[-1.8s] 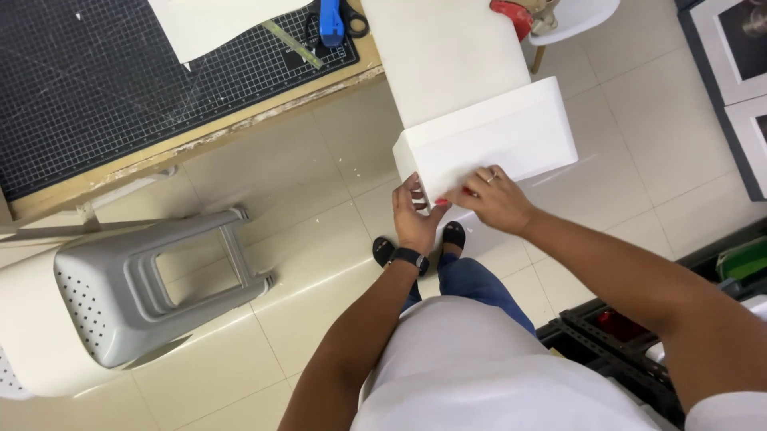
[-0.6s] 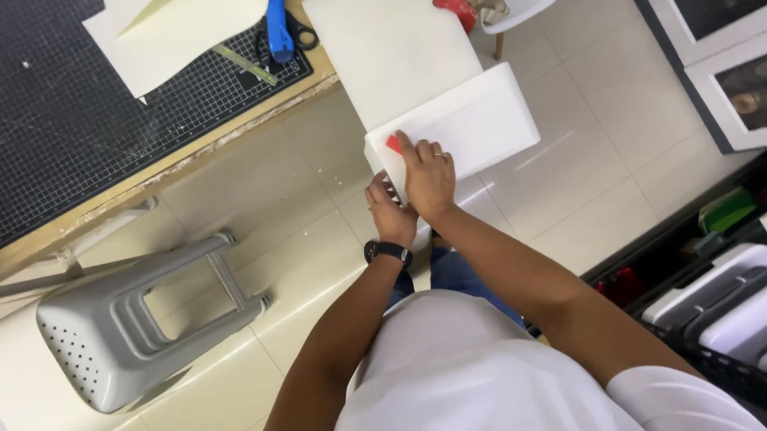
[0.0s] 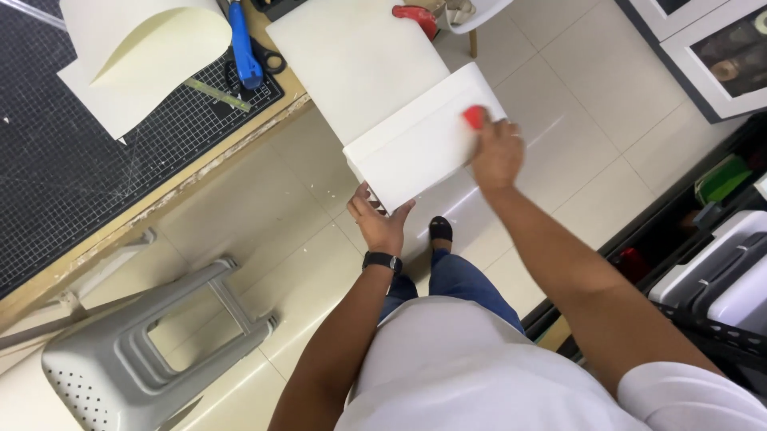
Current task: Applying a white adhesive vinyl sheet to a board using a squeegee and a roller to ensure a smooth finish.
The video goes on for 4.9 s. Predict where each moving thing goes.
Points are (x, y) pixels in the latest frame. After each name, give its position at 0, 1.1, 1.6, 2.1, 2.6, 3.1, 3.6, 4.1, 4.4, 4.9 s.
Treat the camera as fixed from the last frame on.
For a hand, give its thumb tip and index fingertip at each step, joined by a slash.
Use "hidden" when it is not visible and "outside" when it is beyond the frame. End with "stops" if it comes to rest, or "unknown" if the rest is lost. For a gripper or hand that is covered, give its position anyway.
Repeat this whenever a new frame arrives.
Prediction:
red plastic squeegee: (475, 117) (385, 196) (497, 132) (502, 117) (482, 134) (481, 124) (467, 77) (496, 132) (498, 132) (491, 118)
white vinyl-covered board: (422, 139) (435, 134) (424, 133) (417, 148) (417, 144) (419, 146) (424, 145) (416, 157) stops
left hand: (413, 204)/(366, 186) (399, 201)/(365, 185) (436, 200)/(417, 165) (463, 171)/(459, 134) (462, 168)/(459, 135) (464, 168)/(461, 135) (466, 167)/(462, 133) (469, 121)/(481, 110) (466, 113)/(473, 107) (468, 113)/(473, 107)
right hand: (482, 136)/(482, 111) (403, 208)/(386, 191) (492, 135)/(499, 121) (512, 121)/(503, 110) (499, 132)/(485, 130) (496, 124)/(488, 122) (481, 81)/(471, 71) (506, 131)/(503, 122) (508, 130)/(505, 125) (500, 117)/(496, 109)

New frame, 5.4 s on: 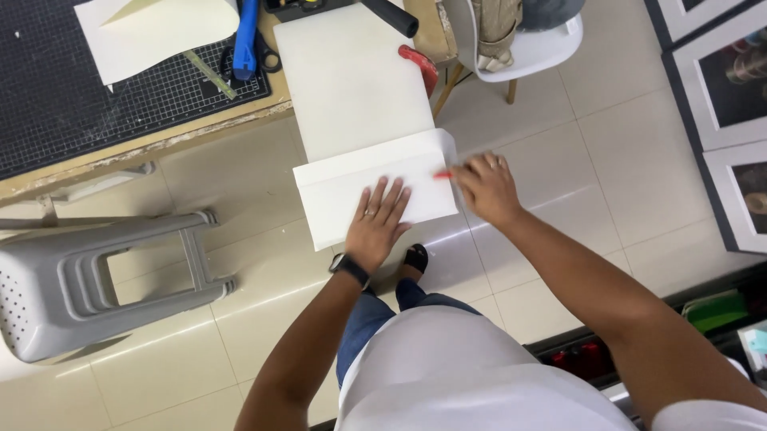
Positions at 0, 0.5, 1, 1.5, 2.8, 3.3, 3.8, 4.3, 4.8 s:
red plastic squeegee: (443, 175) (431, 157) (429, 148) (399, 152) (400, 167) (460, 194) (495, 187) (348, 98) (348, 98)
left hand: (412, 223)/(412, 189) (397, 225)/(403, 197) (400, 222)/(403, 195) (399, 221)/(403, 193) (347, 239)/(300, 188) (349, 237)/(304, 186) (343, 239)/(297, 190) (333, 227)/(305, 197) (330, 195)/(309, 181)
right hand: (456, 180)/(450, 172) (443, 161)/(438, 154) (437, 151)/(434, 140) (407, 155)/(401, 143) (401, 190)/(407, 173) (454, 210)/(466, 188) (488, 202)/(505, 182) (407, 120)/(426, 93) (461, 143)/(448, 161)

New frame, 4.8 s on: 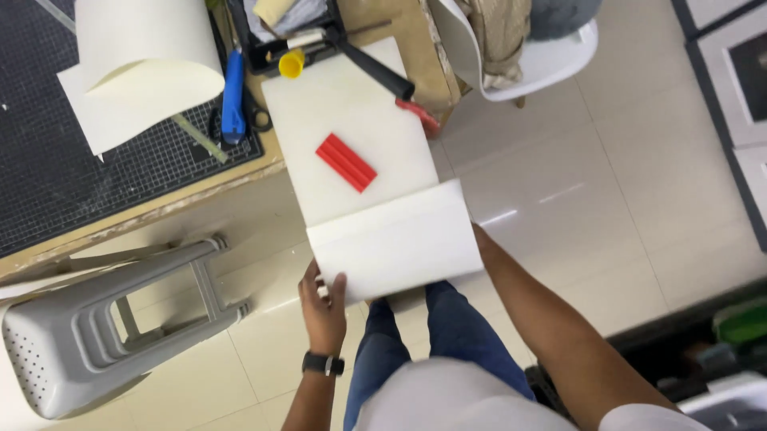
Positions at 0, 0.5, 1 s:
white vinyl-covered board: (395, 242) (404, 259) (424, 272)
left hand: (339, 279)/(317, 260) (351, 273)/(324, 256) (348, 319)/(326, 286)
right hand: (481, 201)/(467, 212) (459, 189)/(444, 206) (500, 214)/(500, 216)

